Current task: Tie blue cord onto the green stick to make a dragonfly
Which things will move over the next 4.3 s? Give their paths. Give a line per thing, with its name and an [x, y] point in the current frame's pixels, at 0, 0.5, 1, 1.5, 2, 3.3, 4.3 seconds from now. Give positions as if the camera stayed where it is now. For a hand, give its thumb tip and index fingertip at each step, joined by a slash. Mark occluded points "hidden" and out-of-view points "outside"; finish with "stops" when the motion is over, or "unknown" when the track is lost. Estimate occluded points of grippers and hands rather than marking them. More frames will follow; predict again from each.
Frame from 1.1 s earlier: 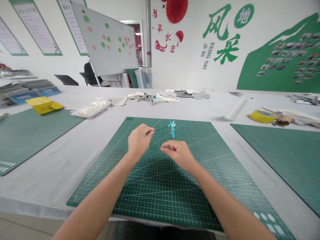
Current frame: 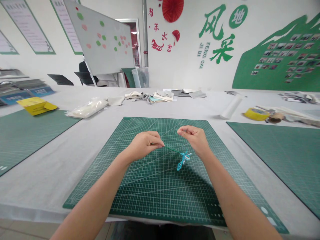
green stick with blue cord dragonfly: [181, 154] [184, 138] [170, 125] [169, 136] [181, 157] [168, 129] [187, 154]
left hand: [162, 145]/[166, 149] [161, 138]/[163, 139] [153, 131]/[154, 131] [154, 135]/[156, 137] [161, 147]/[165, 151] [152, 131]/[155, 132] [164, 146]/[168, 149]
right hand: [178, 131]/[178, 133] [168, 140]/[169, 141] [160, 148]/[160, 152] [170, 138]/[169, 140] [176, 133]/[176, 134] [163, 145]/[161, 148] [175, 133]/[176, 134]

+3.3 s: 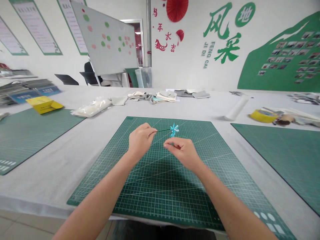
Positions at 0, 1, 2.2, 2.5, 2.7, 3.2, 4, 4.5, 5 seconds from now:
green stick with blue cord dragonfly: [170, 129] [190, 156] [173, 134] [177, 144] [180, 150] [184, 134] [173, 129] [181, 148] [185, 150]
left hand: [155, 132]/[158, 132] [167, 147]/[171, 150] [157, 135]/[160, 136] [160, 140]/[163, 143] [163, 144]/[166, 146] [163, 137]/[165, 138] [156, 133]/[159, 133] [163, 143]/[166, 145] [164, 144]/[167, 146]
right hand: [166, 145]/[164, 148] [179, 134]/[179, 134] [166, 146]/[164, 149] [177, 136]/[175, 138] [180, 133]/[179, 135] [170, 142]/[170, 144] [164, 148]/[161, 152] [179, 133]/[177, 135] [179, 134]/[179, 135]

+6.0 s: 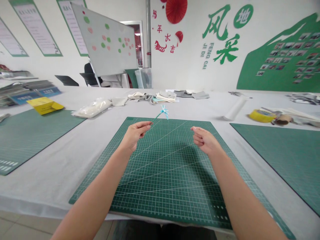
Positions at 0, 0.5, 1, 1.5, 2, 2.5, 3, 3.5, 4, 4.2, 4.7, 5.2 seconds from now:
green stick with blue cord dragonfly: [162, 113] [147, 106] [146, 106] [175, 122] [179, 127] [180, 127] [182, 127] [179, 126] [177, 129] [176, 132] [171, 136] [191, 151]
left hand: [152, 127]/[152, 124] [142, 122]/[141, 118] [141, 121]/[140, 118] [158, 131]/[161, 128] [163, 135]/[166, 133] [164, 136]/[166, 134] [167, 138]/[169, 140] [166, 137]/[166, 143] [162, 137]/[164, 140] [160, 137]/[163, 139] [159, 138]/[160, 140] [168, 144]/[171, 148]

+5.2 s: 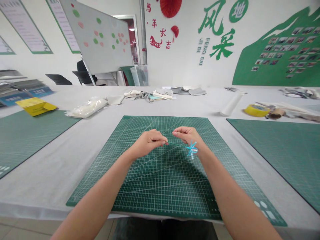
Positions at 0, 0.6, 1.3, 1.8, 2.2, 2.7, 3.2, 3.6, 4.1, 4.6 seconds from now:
green stick with blue cord dragonfly: [188, 148] [179, 127] [171, 125] [172, 131] [178, 149] [183, 138] [172, 122] [171, 129] [173, 141] [182, 151]
left hand: [165, 142]/[168, 146] [160, 134]/[163, 136] [154, 131]/[156, 133] [157, 136]/[158, 138] [162, 142]/[163, 146] [161, 138]/[165, 140] [154, 129]/[157, 131] [154, 133]/[156, 134] [158, 137]/[159, 139] [163, 143]/[166, 146]
right hand: [173, 133]/[173, 134] [168, 136]/[168, 138] [161, 144]/[161, 146] [164, 138]/[163, 141] [172, 132]/[172, 133] [168, 137]/[168, 137] [162, 142]/[164, 143] [160, 145]/[158, 147] [173, 131]/[170, 133] [174, 132]/[174, 133]

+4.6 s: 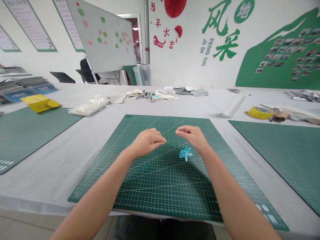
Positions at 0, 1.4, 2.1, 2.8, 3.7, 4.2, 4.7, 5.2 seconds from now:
green stick with blue cord dragonfly: [183, 151] [169, 133] [181, 127] [174, 122] [177, 127] [177, 128] [176, 125] [173, 122]
left hand: [165, 142]/[167, 146] [156, 133]/[157, 136] [162, 134]/[165, 137] [160, 133]/[162, 131] [165, 139]/[167, 138] [165, 139]/[166, 138] [165, 137]/[166, 136] [165, 136]/[165, 135]
right hand: [176, 132]/[176, 133] [169, 136]/[166, 137] [170, 137]/[170, 138] [166, 138]/[165, 130] [174, 130]/[172, 130] [176, 129]/[174, 127] [166, 134]/[163, 136] [166, 135]/[169, 140]

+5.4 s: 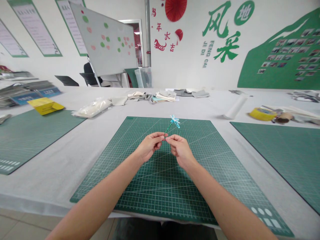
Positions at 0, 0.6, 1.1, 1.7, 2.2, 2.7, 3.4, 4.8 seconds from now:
green stick with blue cord dragonfly: [173, 123] [169, 123] [166, 120] [171, 125] [164, 118] [152, 110] [168, 122] [179, 133]
left hand: [166, 138]/[166, 136] [164, 135]/[164, 136] [164, 135]/[163, 136] [166, 138]/[164, 140] [162, 133]/[160, 135] [151, 126]/[149, 127] [163, 134]/[160, 137] [167, 140]/[166, 142]
right hand: [166, 138]/[170, 142] [165, 138]/[169, 142] [165, 138]/[169, 143] [162, 138]/[161, 138] [174, 134]/[174, 140] [207, 131]/[205, 134] [160, 139]/[160, 134] [167, 134]/[170, 139]

